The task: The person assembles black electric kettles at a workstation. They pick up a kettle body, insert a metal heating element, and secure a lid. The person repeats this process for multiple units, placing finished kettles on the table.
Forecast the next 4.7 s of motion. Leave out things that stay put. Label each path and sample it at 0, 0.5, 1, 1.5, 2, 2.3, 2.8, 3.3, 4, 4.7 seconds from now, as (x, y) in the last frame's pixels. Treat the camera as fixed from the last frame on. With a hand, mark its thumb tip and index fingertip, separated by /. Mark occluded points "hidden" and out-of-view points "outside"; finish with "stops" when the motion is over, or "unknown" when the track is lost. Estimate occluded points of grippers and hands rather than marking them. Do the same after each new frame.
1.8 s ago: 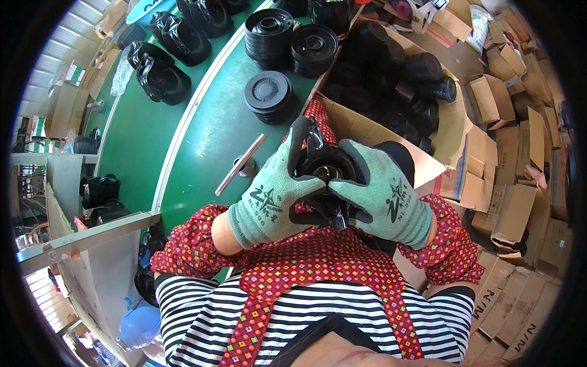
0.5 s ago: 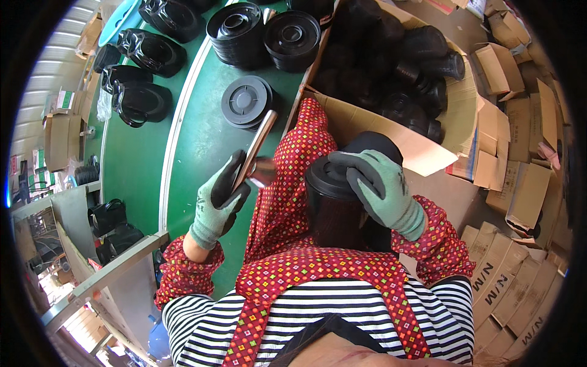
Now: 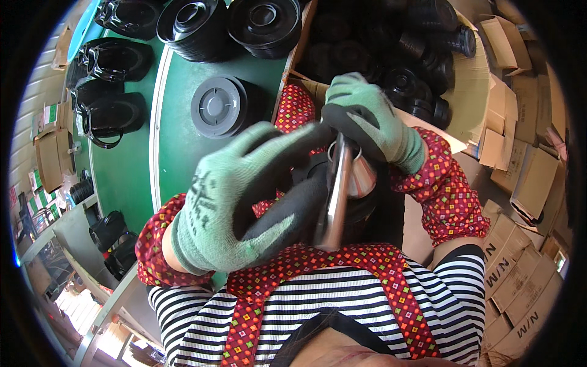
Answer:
metal T-handle wrench: (343, 182) (327, 160) (321, 175) (343, 159) (333, 163) (328, 164) (326, 172) (223, 178) (215, 199) (215, 199)
black kettle: (347, 202) (347, 202) (347, 202) (347, 202) (347, 202) (347, 202) (347, 202) (329, 221) (138, 183) (100, 125)
left hand: (298, 198)/(311, 127) (410, 210)/(413, 180) (383, 271)/(398, 240) (298, 273)/(329, 249) (337, 193)/(322, 120) (315, 190)/(337, 118) (315, 148)/(338, 102) (224, 192)/(210, 179) (143, 212)/(146, 197) (101, 142)/(95, 168)
right hand: (332, 130)/(317, 114) (313, 158)/(291, 137) (299, 161)/(284, 154) (344, 177)/(338, 146) (315, 183)/(319, 149) (329, 194)/(337, 146) (336, 173)/(346, 125) (339, 199)/(345, 165) (250, 150)/(242, 132) (274, 174)/(260, 157)

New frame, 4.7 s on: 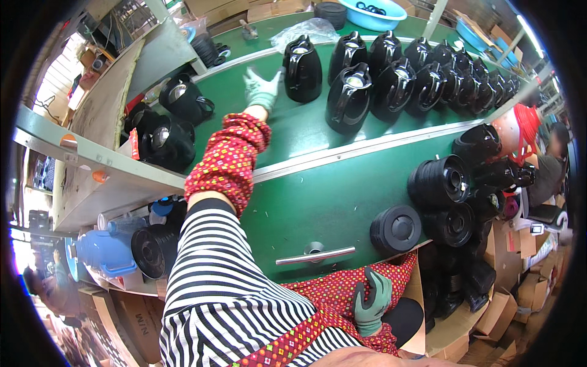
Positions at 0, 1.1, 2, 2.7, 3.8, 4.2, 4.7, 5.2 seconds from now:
black kettle: (186, 100) (346, 215) (319, 288) (352, 305) (375, 329) (375, 332) (373, 319) (384, 321)
round black base cap: (401, 228) (401, 228) (401, 229) (403, 326) (407, 359) (405, 364) (403, 363) (398, 346)
left hand: (283, 73)/(247, 68) (315, 264)/(329, 253) (323, 265)/(344, 267) (349, 284)/(369, 285) (357, 329)/(387, 305) (356, 333)/(387, 310) (362, 322)/(392, 302) (382, 306)/(403, 295)
right hand: (359, 286)/(369, 272) (354, 235)/(363, 212) (379, 242)/(395, 213) (375, 347)/(418, 301) (442, 345)/(414, 317) (433, 352)/(413, 318) (420, 359)/(420, 326) (425, 335)/(423, 308)

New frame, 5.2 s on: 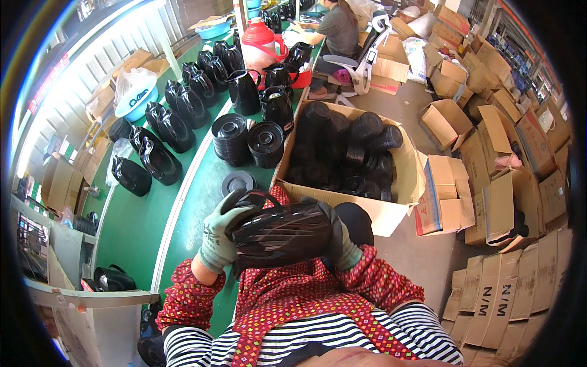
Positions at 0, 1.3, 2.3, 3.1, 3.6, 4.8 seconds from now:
metal T-handle wrench: (217, 254) (217, 254) (217, 254) (217, 254) (226, 238) hidden
black kettle: (281, 234) (276, 232) (277, 228) (327, 220) (307, 251) (301, 231)
round black base cap: (332, 231) hidden hidden hidden (304, 229) hidden
left hand: (253, 229)/(252, 208) (258, 263)/(258, 208) (264, 251)/(278, 211) (269, 280)/(250, 242) (224, 258)/(217, 238) (306, 224)/(323, 206)
right hand: (325, 201)/(302, 196) (301, 256)/(280, 221) (307, 245)/(288, 217) (351, 190)/(347, 183) (318, 231)/(317, 221) (300, 211)/(292, 200)

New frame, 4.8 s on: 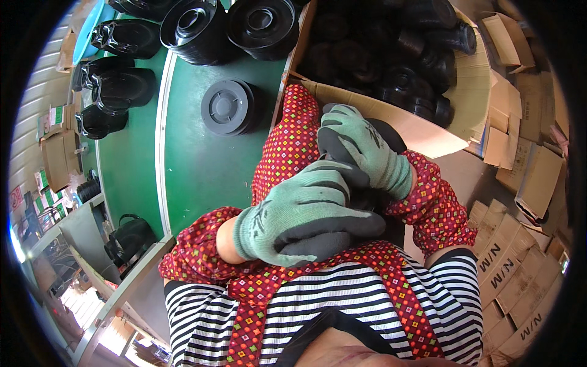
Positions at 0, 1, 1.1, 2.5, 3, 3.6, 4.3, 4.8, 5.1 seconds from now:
metal T-handle wrench: hidden (332, 161) (331, 162) (231, 180) (231, 180) (231, 180) (231, 180) (231, 180) (236, 166)
black kettle: (365, 202) (365, 202) (365, 202) (154, 175) (132, 121) (125, 121) stops
black kettle: outside outside outside outside outside outside (327, 186) (330, 216) (334, 213)
left hand: (333, 258)/(371, 211) (314, 151)/(329, 123) (316, 149)/(329, 122) (157, 208)/(161, 189) (123, 140)/(127, 138) (159, 140)/(158, 124) (278, 123)/(333, 105) (322, 217)/(295, 159) (226, 186)/(207, 158)
right hand: (328, 146)/(317, 123) (358, 189)/(346, 133) (359, 186)/(346, 131) (259, 135)/(247, 113) outside outside (362, 225)/(388, 215) (350, 169)/(356, 150) (353, 173)/(357, 159)

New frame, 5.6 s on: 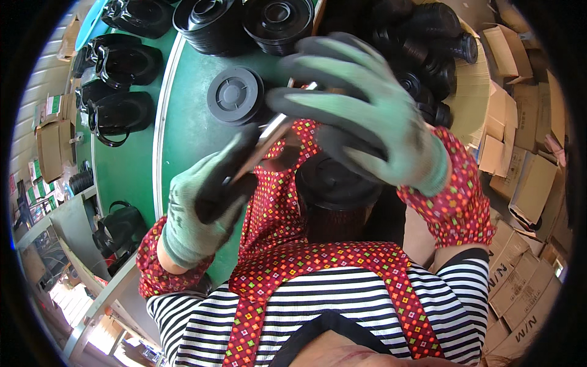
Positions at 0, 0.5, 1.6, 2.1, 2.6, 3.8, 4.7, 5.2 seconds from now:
metal T-handle wrench: (275, 136) hidden hidden (323, 177) (328, 169) (215, 184) stops
black kettle: (337, 197) (337, 197) (337, 197) (337, 197) (337, 197) (300, 158) (98, 132) (97, 121)
left hand: (241, 182)/(245, 132) (369, 230)/(404, 195) (350, 163)/(344, 94) (316, 159)/(322, 112) (311, 154)/(337, 112) (280, 241)/(259, 201) (113, 132)/(112, 133) (129, 153)/(122, 157)
right hand: (329, 140)/(304, 105) (334, 143)/(321, 122) (301, 146)/(297, 131) (314, 143)/(326, 143) (329, 147)/(345, 141) (331, 130)/(304, 107) (293, 67)/(287, 75) outside

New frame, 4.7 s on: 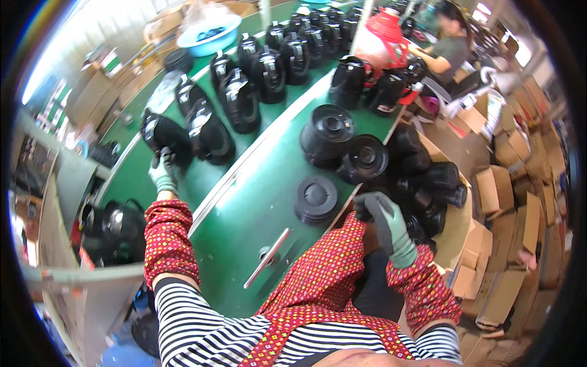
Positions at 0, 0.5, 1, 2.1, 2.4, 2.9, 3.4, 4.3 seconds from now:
black kettle: (166, 138) (174, 128) stops
black kettle: (386, 92) (386, 92) (400, 102) (403, 286) (396, 285) (339, 295) (356, 299) (344, 279)
left hand: (168, 148)/(164, 148) (172, 179)/(159, 176) (265, 172)/(263, 155) (396, 288)/(406, 256) (363, 270)/(375, 251) (325, 302)/(333, 262) (346, 292)/(377, 256) (350, 267)/(363, 235)
right hand: (369, 199)/(360, 201) (393, 96)/(403, 75) (404, 124)/(412, 100) (397, 323)/(443, 290) (415, 317)/(434, 289) (375, 274)/(379, 262) (359, 290)/(364, 269) (358, 273)/(357, 250)

